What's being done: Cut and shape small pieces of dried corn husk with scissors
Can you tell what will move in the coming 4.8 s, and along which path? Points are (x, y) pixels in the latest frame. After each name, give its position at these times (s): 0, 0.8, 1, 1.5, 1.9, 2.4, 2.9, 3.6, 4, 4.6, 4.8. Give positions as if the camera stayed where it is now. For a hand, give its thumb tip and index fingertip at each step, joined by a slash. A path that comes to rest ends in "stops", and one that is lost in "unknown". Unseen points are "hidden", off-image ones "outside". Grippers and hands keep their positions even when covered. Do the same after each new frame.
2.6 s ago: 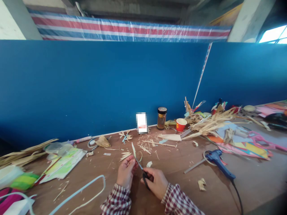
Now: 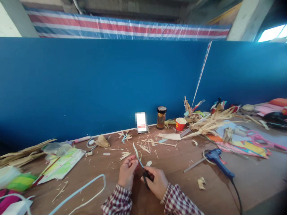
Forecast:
black-handled scissors: (144, 170) (144, 170) (144, 170) (144, 170) (144, 170) (144, 169) (144, 169) (163, 167) (166, 169) stops
thin corn husk strip: (136, 152) (137, 152) (136, 152) (136, 152) (136, 152) (138, 152) (139, 152) (137, 153) (144, 157) (146, 160) (144, 160)
left hand: (138, 160)/(135, 157) (139, 160)/(135, 157) (139, 160)/(136, 157) (140, 160)/(136, 157) (139, 160)/(136, 157) (140, 161)/(136, 158) (140, 160)/(136, 158) (136, 158)/(135, 155) (143, 163)/(142, 158) (146, 167)/(144, 157) (144, 164)/(140, 156)
right hand: (142, 178)/(141, 173) (142, 178)/(140, 170) (142, 178)/(140, 170) (143, 178)/(140, 173) (143, 177)/(140, 173) (143, 177)/(140, 169) (143, 177)/(141, 170) (171, 177)/(167, 167) (148, 163)/(148, 165) (150, 156)/(150, 160) (164, 136)/(163, 139)

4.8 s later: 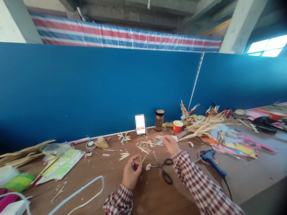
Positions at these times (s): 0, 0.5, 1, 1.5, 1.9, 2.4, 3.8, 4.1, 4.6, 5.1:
thin corn husk strip: (143, 160) (142, 159) (140, 160) (138, 161) (140, 170) (141, 168) (143, 161) (144, 161) (144, 159) (143, 163)
left hand: (143, 164)/(139, 156) (141, 161)/(138, 160) (138, 160)/(136, 158) (137, 158)/(137, 160) (137, 157)/(138, 165) (140, 160)/(140, 158) (143, 163)/(142, 167) (144, 163)/(144, 168) (141, 161)/(142, 161) (143, 163)/(144, 163)
right hand: (163, 137)/(161, 140) (146, 161)/(145, 153) (140, 161)/(141, 157) (138, 162)/(138, 165) (137, 165)/(137, 168) (139, 161)/(140, 166) (145, 156)/(144, 160) (146, 155)/(145, 160) (148, 152)/(147, 156) (145, 154)/(143, 156)

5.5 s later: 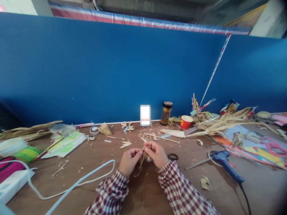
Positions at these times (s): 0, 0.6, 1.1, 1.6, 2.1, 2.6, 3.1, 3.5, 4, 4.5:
black-handled scissors: (170, 158) (170, 158) (170, 158) (170, 158) (166, 163) (169, 162) (153, 155) (146, 150) stops
thin corn husk strip: (143, 153) (142, 154) (143, 154) (139, 157) (141, 156) (139, 153) (139, 152) (137, 149) stops
left hand: (143, 151)/(144, 152) (143, 151)/(142, 151) (142, 150)/(143, 149) (141, 150)/(141, 152) (141, 149)/(140, 151) (138, 147)/(137, 150) (136, 146)/(135, 147) (134, 145)/(133, 146) (136, 147)/(135, 147) (137, 148)/(135, 151)
right hand: (145, 148)/(144, 145) (146, 147)/(144, 145) (145, 149)/(144, 144) (145, 150)/(144, 144) (169, 164)/(170, 161) (176, 165)/(175, 166) (154, 156)/(150, 148) (145, 156)/(144, 147) (144, 163)/(144, 151) (144, 163)/(144, 151)

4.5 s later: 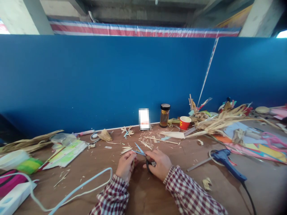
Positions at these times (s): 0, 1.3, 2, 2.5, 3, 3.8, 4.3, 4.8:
black-handled scissors: (146, 156) (145, 156) (145, 156) (145, 156) (149, 154) (152, 154) (148, 154) (146, 157)
thin corn husk strip: (136, 152) (136, 152) (137, 152) (137, 151) (140, 153) (144, 156) (140, 154) (136, 154)
left hand: (137, 152)/(135, 155) (138, 153)/(137, 155) (138, 152)/(137, 153) (138, 152)/(137, 153) (138, 151)/(137, 154) (144, 154)/(143, 157) (138, 151)/(137, 154) (136, 151)/(136, 152)
right hand: (145, 167)/(145, 155) (145, 166)/(145, 157) (146, 166)/(145, 158) (146, 165)/(146, 159) (145, 161)/(145, 153) (146, 159)/(148, 151) (146, 162)/(146, 156) (147, 167)/(145, 158)

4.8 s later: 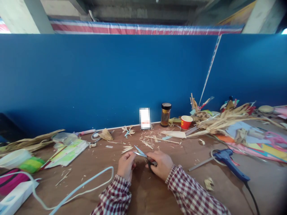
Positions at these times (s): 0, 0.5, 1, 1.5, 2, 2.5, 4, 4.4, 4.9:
black-handled scissors: (147, 157) (147, 157) (146, 156) (146, 156) (146, 156) (147, 157) (155, 152) (157, 148) (155, 150)
thin corn husk strip: (137, 153) (137, 152) (137, 153) (137, 153) (137, 153) (137, 152) (148, 159) (152, 160) (149, 161)
left hand: (137, 151)/(137, 152) (138, 152)/(137, 154) (138, 152)/(138, 154) (140, 152)/(139, 156) (140, 152)/(139, 155) (140, 152)/(139, 154) (149, 158)/(151, 161) (152, 160)/(154, 165) (151, 159)/(152, 164)
right hand: (148, 166)/(146, 157) (148, 166)/(146, 157) (148, 166)/(146, 156) (148, 166)/(146, 157) (147, 166)/(148, 160) (147, 166)/(148, 161) (149, 157)/(149, 148) (151, 154)/(153, 145) (150, 156)/(150, 147)

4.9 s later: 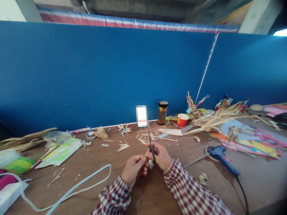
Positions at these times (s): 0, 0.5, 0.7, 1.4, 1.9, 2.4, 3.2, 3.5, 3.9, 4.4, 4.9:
black-handled scissors: (151, 148) (157, 143) (158, 142) (160, 140) (160, 141) (157, 142) (157, 143) (158, 143) (158, 143) (159, 142) (160, 141)
thin corn husk strip: (145, 158) (149, 153) (149, 154) (149, 152) (149, 154) (148, 155) (148, 153) (148, 153) (147, 153) stops
left hand: (147, 157)/(148, 161) (149, 159)/(150, 160) (148, 159)/(147, 161) (146, 156)/(146, 161) (136, 151)/(138, 148) (148, 157)/(148, 161) (147, 156)/(147, 161) (146, 157)/(146, 162) (145, 156)/(143, 157) (142, 155)/(143, 158) (142, 156)/(143, 157)
right hand: (146, 154)/(147, 145) (150, 149)/(152, 142) (151, 147)/(153, 141) (153, 144)/(156, 139) (153, 145)/(155, 140) (150, 149)/(152, 142) (151, 148)/(153, 141) stops

